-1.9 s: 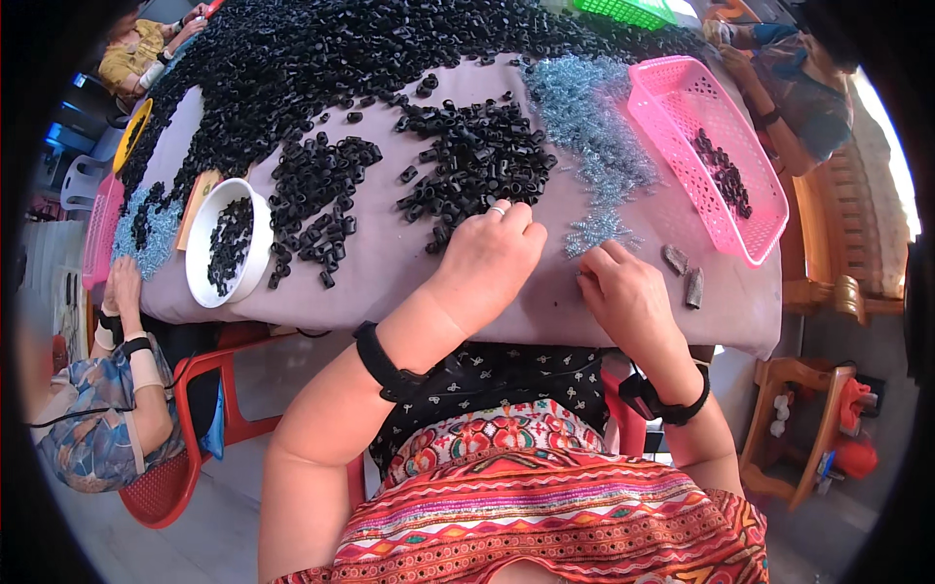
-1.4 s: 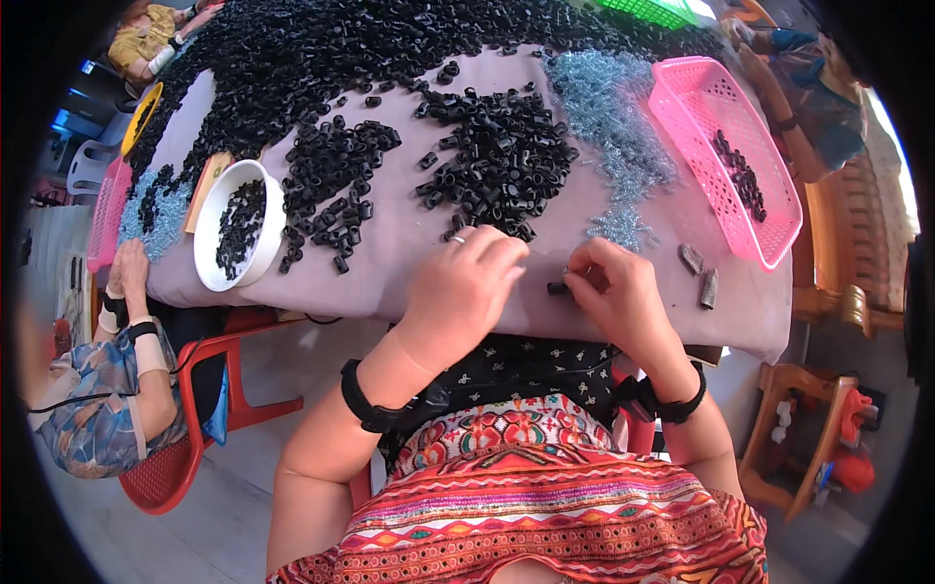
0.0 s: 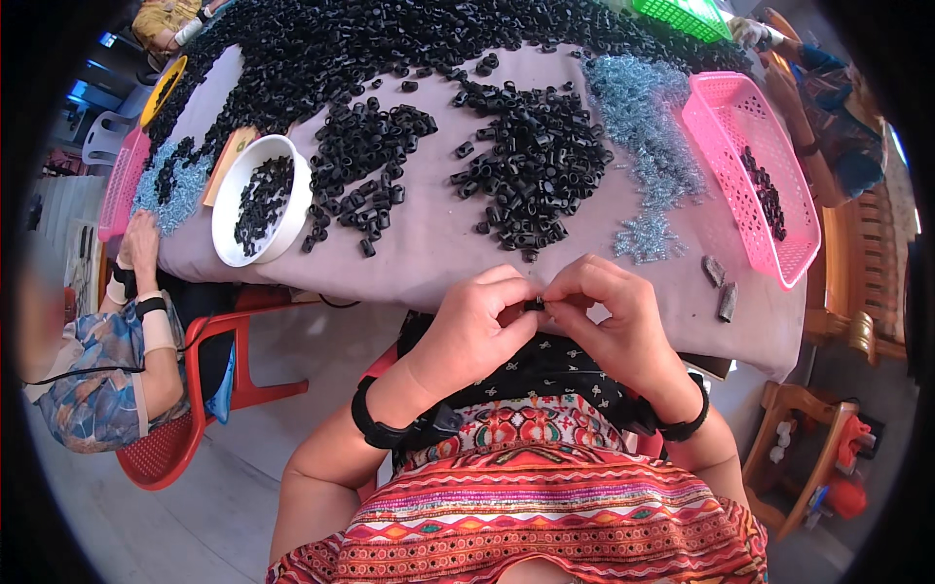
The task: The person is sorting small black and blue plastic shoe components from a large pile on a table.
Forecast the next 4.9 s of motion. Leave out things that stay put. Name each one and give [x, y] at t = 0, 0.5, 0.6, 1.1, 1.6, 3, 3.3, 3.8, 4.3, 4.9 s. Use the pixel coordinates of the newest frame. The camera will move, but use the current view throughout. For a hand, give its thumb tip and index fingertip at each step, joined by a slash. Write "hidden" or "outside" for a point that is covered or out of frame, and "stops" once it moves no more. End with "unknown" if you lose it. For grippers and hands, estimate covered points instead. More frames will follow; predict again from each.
black plastic shell: [533, 305] [544, 338] [545, 347] [506, 298] [520, 298] [531, 284] [541, 276] [541, 298] hidden hidden
small black plastic insert: hidden hidden hidden [533, 266] [528, 289] [534, 274] [542, 270] hidden hidden hidden
left hand: [533, 314]/[542, 294] [542, 347]/[546, 328] [541, 354]/[549, 335] [508, 311]/[507, 293] [525, 310]/[525, 296] [524, 280]/[533, 284] [529, 275]/[544, 278] [538, 301]/[548, 324] [466, 215]/[459, 172] [484, 250]/[484, 206]
right hand: [559, 306]/[551, 294] [554, 340]/[560, 325] [550, 344]/[558, 330] [542, 275]/[542, 259] [536, 295]/[533, 281] [538, 303]/[535, 260] [525, 307]/[542, 257] [534, 326]/[547, 302] [771, 216]/[794, 179] [627, 254]/[625, 243]

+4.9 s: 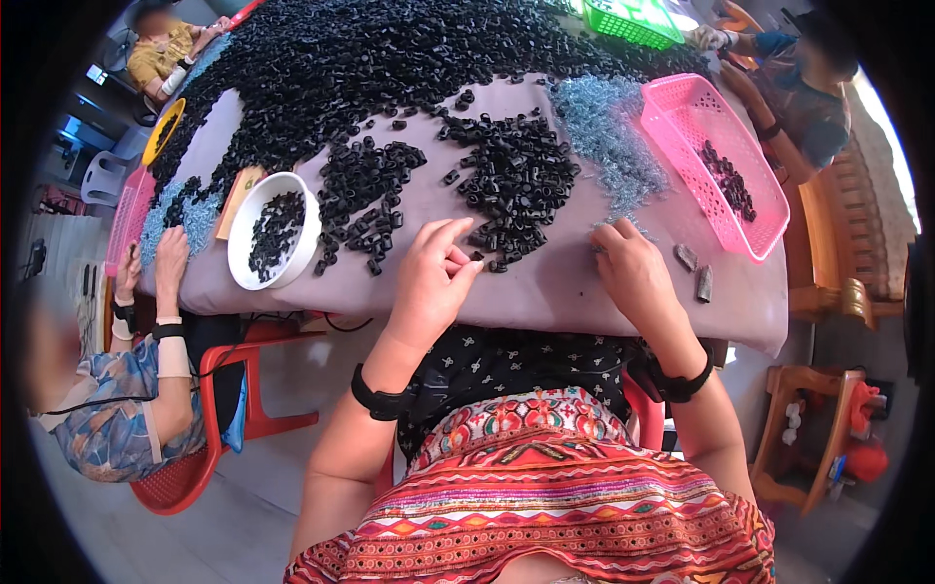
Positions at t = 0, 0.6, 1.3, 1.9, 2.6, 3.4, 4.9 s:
black plastic shell: [476, 257] [468, 247] [469, 244] [495, 267] [488, 337] [472, 283] [494, 276]
small black plastic insert: hidden hidden hidden hidden hidden [483, 251] [503, 263]
tiny bluish spring: hidden [602, 259] [558, 263] [509, 268] [494, 331] hidden hidden
left hand: [474, 264]/[470, 224] [470, 257]/[465, 236] [472, 248]/[469, 235] [484, 262]/[493, 255] [485, 342]/[493, 331] [468, 293]/[473, 278] [490, 287]/[497, 273]
right hand: [602, 253]/[599, 243] [614, 268]/[612, 253] [611, 271]/[606, 262] [527, 276]/[525, 264] [500, 337]/[495, 318] [489, 266]/[488, 248] [513, 269]/[504, 253]

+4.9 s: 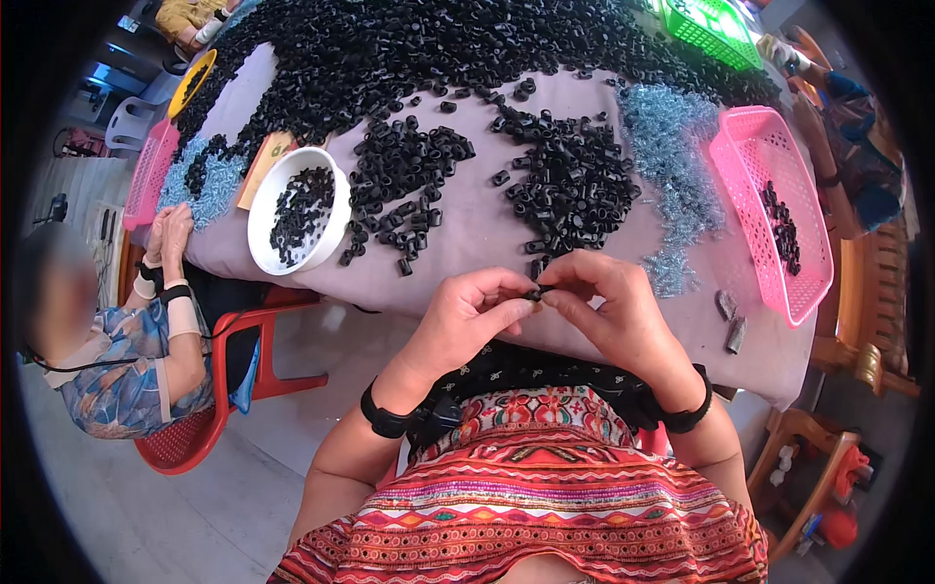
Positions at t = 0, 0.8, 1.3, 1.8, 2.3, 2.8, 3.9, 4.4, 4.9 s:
black plastic shell: [532, 295] [534, 302] [544, 274] [541, 264] [558, 294] [553, 307] [791, 223] hidden hidden
small black plastic insert: [544, 289] [540, 295] [546, 269] [541, 259] [558, 288] [555, 303] hidden hidden hidden
black plastic shell: hidden hidden hidden hidden hidden hidden [530, 248] [516, 251] [517, 264]
left hand: [525, 306]/[535, 291] [526, 311]/[536, 297] [538, 281]/[549, 272] [531, 266]/[546, 266] [552, 298]/[558, 308] [548, 315]/[552, 317] [519, 255]/[528, 238] [509, 258]/[511, 248] [511, 272]/[518, 258]
right hand: [553, 297]/[547, 279] [552, 305]/[545, 290] [562, 276]/[549, 265] [530, 288]/[541, 248] [541, 318]/[570, 296] [544, 333]/[568, 314] [776, 228]/[790, 210] [652, 276]/[656, 267] [664, 254]/[666, 249]

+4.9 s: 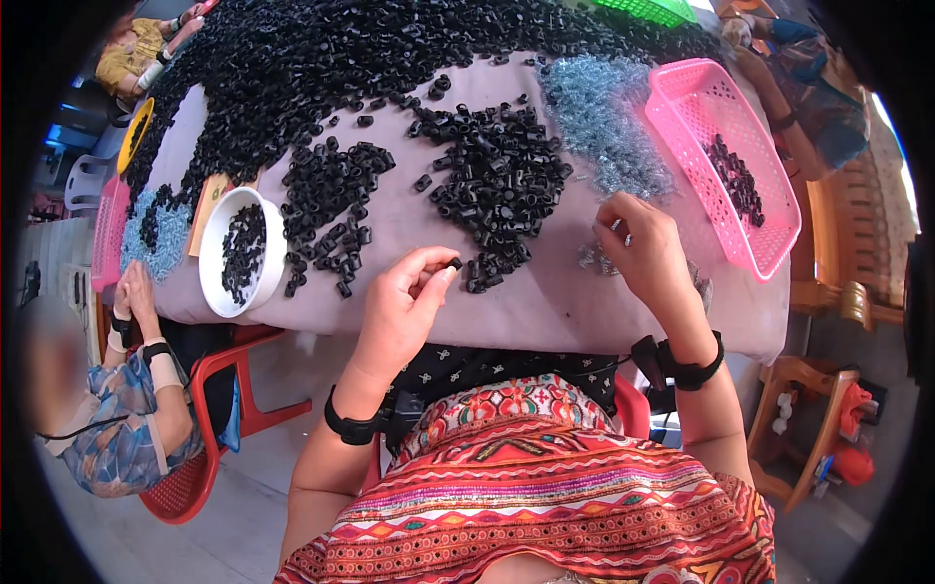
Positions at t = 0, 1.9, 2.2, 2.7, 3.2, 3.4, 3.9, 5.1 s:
black plastic shell: [454, 264] [473, 302] [452, 317] [454, 311] [488, 336] [495, 358] [475, 316] [477, 302]
tiny bluish spring: hidden [478, 293] [498, 279] [494, 302] [492, 336] hidden hidden hidden
left hand: [449, 274]/[455, 259] [463, 289]/[471, 280] [457, 287]/[463, 277] [454, 320]/[452, 301] [482, 341]/[483, 327] [491, 366]/[498, 352] [470, 324]/[473, 307] [474, 308]/[483, 294]
right hand: [607, 228]/[609, 223] [494, 295]/[491, 288] [506, 279]/[504, 270] [509, 304]/[505, 295] [501, 343]/[502, 328] [504, 358]/[503, 334] [497, 292]/[490, 277] [495, 307]/[488, 287]

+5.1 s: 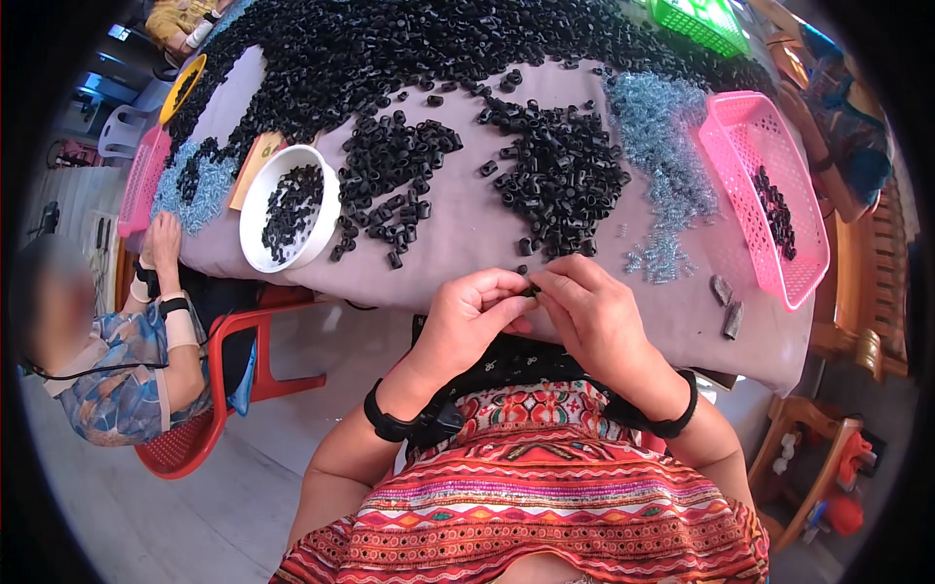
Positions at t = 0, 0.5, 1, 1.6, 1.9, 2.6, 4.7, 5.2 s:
black plastic shell: [527, 293] [533, 280] [535, 283] [600, 279] hidden hidden hidden hidden
small black plastic insert: [535, 289] [533, 274] [535, 277] [604, 272] hidden hidden hidden hidden
black plastic shell: hidden hidden hidden hidden [521, 242] [513, 245] [503, 287] [513, 279]
left hand: [523, 300]/[532, 287] [522, 279]/[533, 275] [527, 289]/[540, 296] [521, 270]/[535, 283] [512, 250]/[525, 232] [507, 252]/[509, 236] [495, 291]/[505, 277] [504, 285]/[515, 272]
right hand: [545, 301]/[542, 279] [523, 312]/[532, 268] [516, 319]/[543, 282] [588, 298]/[609, 274] [767, 202]/[788, 181] [623, 235]/[627, 228] [533, 280]/[532, 268] [553, 281]/[540, 262]

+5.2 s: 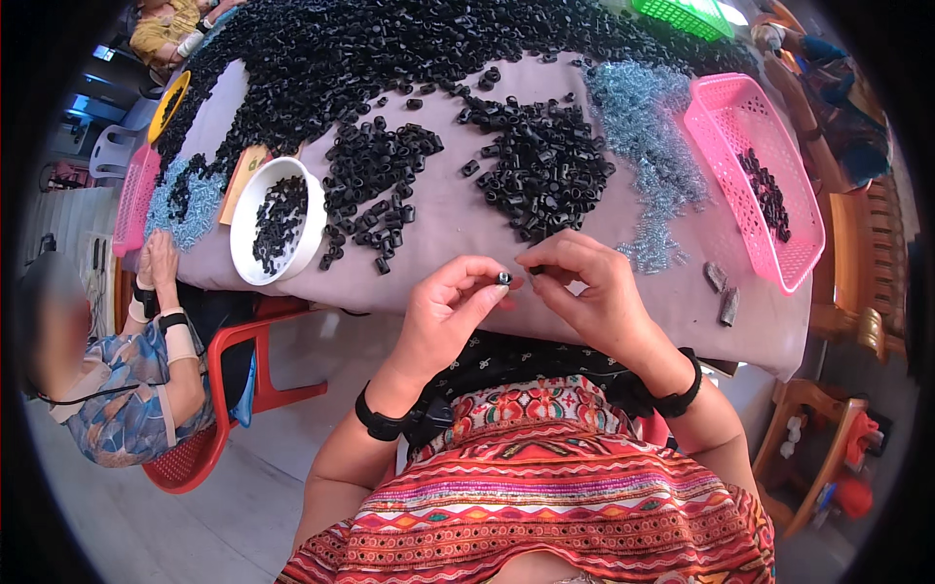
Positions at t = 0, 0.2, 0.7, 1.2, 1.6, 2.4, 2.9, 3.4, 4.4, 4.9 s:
black plastic shell: [503, 279] [504, 271] [518, 277] [529, 277] [520, 266] [537, 289] [555, 290] hidden hidden hidden
small black plastic insert: [536, 270] [535, 270] [527, 273] [530, 269] [521, 260] [537, 285] [556, 283] hidden hidden hidden
black plastic shell: hidden hidden hidden hidden hidden hidden hidden [505, 231] [487, 219] [473, 225]
left hand: [494, 285]/[504, 271] [502, 286]/[510, 273] [507, 288]/[515, 272] [525, 283]/[534, 274] [509, 269]/[522, 263] [535, 301]/[538, 313] [535, 300]/[538, 311] [500, 240]/[507, 222] [482, 226]/[488, 217] [462, 216]/[454, 204]
right hand: [543, 279]/[529, 260] [549, 279]/[527, 253] [541, 282]/[533, 264] [542, 276]/[536, 263] [523, 295]/[522, 243] [529, 319]/[550, 290] [549, 313]/[566, 288] [680, 231]/[687, 215] [591, 285]/[589, 274] [582, 288]/[577, 276]

